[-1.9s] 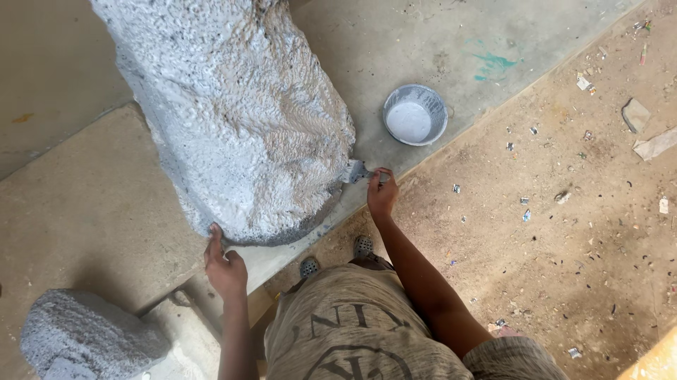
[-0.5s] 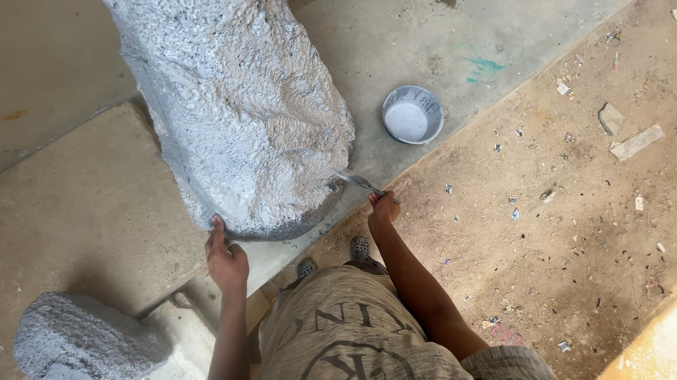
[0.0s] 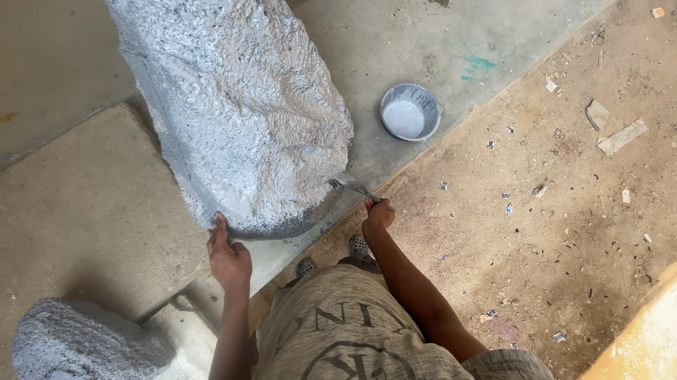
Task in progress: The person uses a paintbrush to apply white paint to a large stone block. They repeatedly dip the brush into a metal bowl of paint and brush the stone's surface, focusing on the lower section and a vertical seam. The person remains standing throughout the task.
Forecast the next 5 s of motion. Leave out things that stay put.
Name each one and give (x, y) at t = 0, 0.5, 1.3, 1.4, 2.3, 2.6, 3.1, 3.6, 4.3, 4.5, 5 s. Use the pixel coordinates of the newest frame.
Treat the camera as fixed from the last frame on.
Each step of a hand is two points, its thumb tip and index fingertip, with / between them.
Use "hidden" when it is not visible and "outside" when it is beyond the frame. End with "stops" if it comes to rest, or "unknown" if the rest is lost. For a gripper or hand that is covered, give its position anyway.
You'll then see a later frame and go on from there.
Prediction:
paintbrush with grey paint-covered handle: (360, 190) (341, 190) (358, 190) (350, 189) (352, 180) (357, 174) (359, 169) (364, 171) (367, 170) (358, 182) (359, 202)
left hand: (229, 247)/(218, 216) (226, 242)/(216, 213) (232, 235)/(223, 207) (228, 232)/(218, 205) (227, 237)/(218, 211) (232, 243)/(223, 216) (234, 242)/(221, 215) (233, 248)/(222, 221) stops
right hand: (386, 197)/(373, 197) (368, 196)/(359, 196) (380, 190)/(372, 191) (369, 185)/(363, 188) (374, 171)/(366, 175) (374, 162)/(367, 172) (374, 159)/(368, 167) (379, 163)/(375, 166) (385, 161)/(378, 165) (375, 172)/(369, 175) (376, 196)/(369, 200)

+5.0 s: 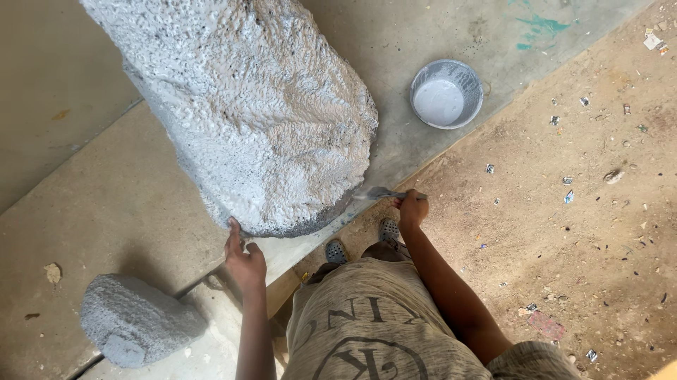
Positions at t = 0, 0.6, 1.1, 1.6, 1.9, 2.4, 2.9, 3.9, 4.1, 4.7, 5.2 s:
paintbrush with grey paint-covered handle: (387, 194) (373, 197) (378, 199) (382, 195) (382, 194) (373, 203) (363, 211) (344, 225) (345, 224) (364, 219) (348, 229)
left hand: (245, 247)/(232, 220) (239, 245)/(232, 220) (238, 245)/(232, 219) (237, 245)/(231, 219) (237, 246)/(230, 218) (238, 250)/(229, 222) (235, 259)/(225, 232) (239, 248)/(229, 221) (239, 249)/(229, 220) (235, 245)/(227, 217) (244, 250)/(234, 221)
right hand: (407, 189)/(399, 192) (399, 193)/(391, 195) (399, 196)/(392, 197) (402, 194)/(394, 196) (404, 191)/(396, 194) (400, 198)/(391, 202) (387, 206)/(381, 206) (376, 221)/(370, 220) (373, 227)/(367, 226) (384, 220)/(375, 220) (384, 217)/(375, 218)

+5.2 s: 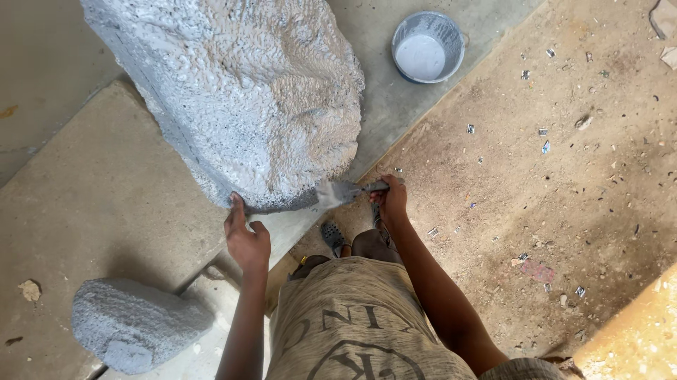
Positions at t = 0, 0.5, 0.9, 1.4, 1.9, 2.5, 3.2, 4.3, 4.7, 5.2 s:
paintbrush with grey paint-covered handle: (351, 191) (367, 170) (356, 183) (363, 172) (353, 174) (341, 178) (341, 179) (330, 193) (329, 183) (325, 180)
left hand: (250, 224)/(235, 194) (240, 226)/(230, 202) (249, 224)/(234, 199) (243, 228)/(230, 204) (241, 224)/(228, 198) (242, 223)/(229, 199) (244, 223)/(228, 197) (250, 223)/(227, 194) (256, 217)/(229, 193) (257, 220)/(222, 190)
right hand: (387, 173)/(377, 176) (391, 166)/(382, 169) (385, 170)/(378, 176) (390, 163)/(385, 165) (363, 171)/(366, 169) (349, 177)/(352, 173) (352, 173)/(352, 173) (344, 198)/(341, 194) (344, 182)/(336, 180) (334, 170)/(328, 166)

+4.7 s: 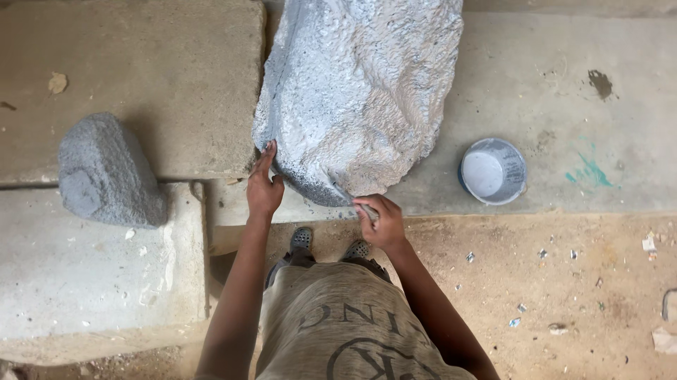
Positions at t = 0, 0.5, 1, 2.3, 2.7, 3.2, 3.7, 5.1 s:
paintbrush with grey paint-covered handle: (349, 197) (348, 192) (359, 180) (356, 188) (346, 185) (323, 178) (335, 173) (344, 131)
right hand: (360, 206)/(356, 200) (360, 192)/(359, 186) (373, 186)/(371, 178) (368, 193)/(369, 187) (358, 186)/(356, 182) (332, 180)/(328, 175) (343, 177)/(339, 170) (359, 134)/(363, 120)

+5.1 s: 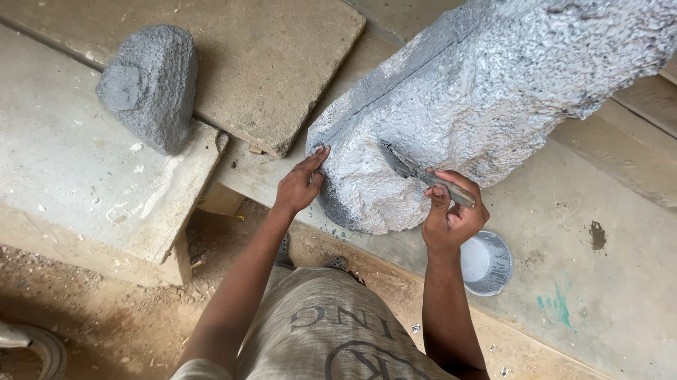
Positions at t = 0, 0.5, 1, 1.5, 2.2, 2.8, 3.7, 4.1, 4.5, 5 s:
paintbrush with grey paint-covered handle: (422, 174) (425, 177) (459, 187) (507, 227) (444, 267) (442, 252) (510, 272) (477, 266) (492, 273) (500, 277)
left hand: (319, 175)/(326, 148) (317, 176)/(326, 150) (324, 177)/(332, 149) (327, 181)/(336, 153) (317, 183)/(326, 159) (304, 173)/(308, 149) (286, 170)/(288, 157) (288, 170)/(291, 151) (289, 172)/(292, 153) (290, 170)/(294, 171)
right hand: (436, 185)/(442, 174) (437, 187)/(442, 177) (470, 204)/(475, 193) (527, 252)/(532, 246) (455, 296)/(448, 288) (462, 268)/(451, 264) (511, 272)/(518, 271) (477, 270)/(479, 263) (494, 271)/(497, 274) (515, 281)/(509, 283)

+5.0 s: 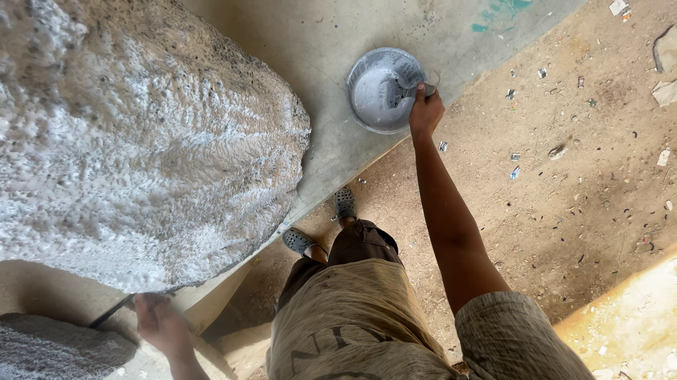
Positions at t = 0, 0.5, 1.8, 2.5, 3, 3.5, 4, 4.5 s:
paintbrush with grey paint-covered handle: (408, 92) (430, 100) (434, 128) (332, 129) (326, 135) (327, 133) (332, 106) (337, 100)
left hand: (159, 303)/(164, 296) (159, 301)/(167, 297) (169, 298)/(146, 288) (159, 299)/(141, 288) stops
right hand: (420, 79)/(421, 83) (452, 98)/(449, 98) (459, 142)/(455, 134) (364, 124)/(356, 122) (360, 140)/(353, 136) (360, 135)/(352, 133) (358, 96)/(350, 96) (361, 87)/(354, 91)

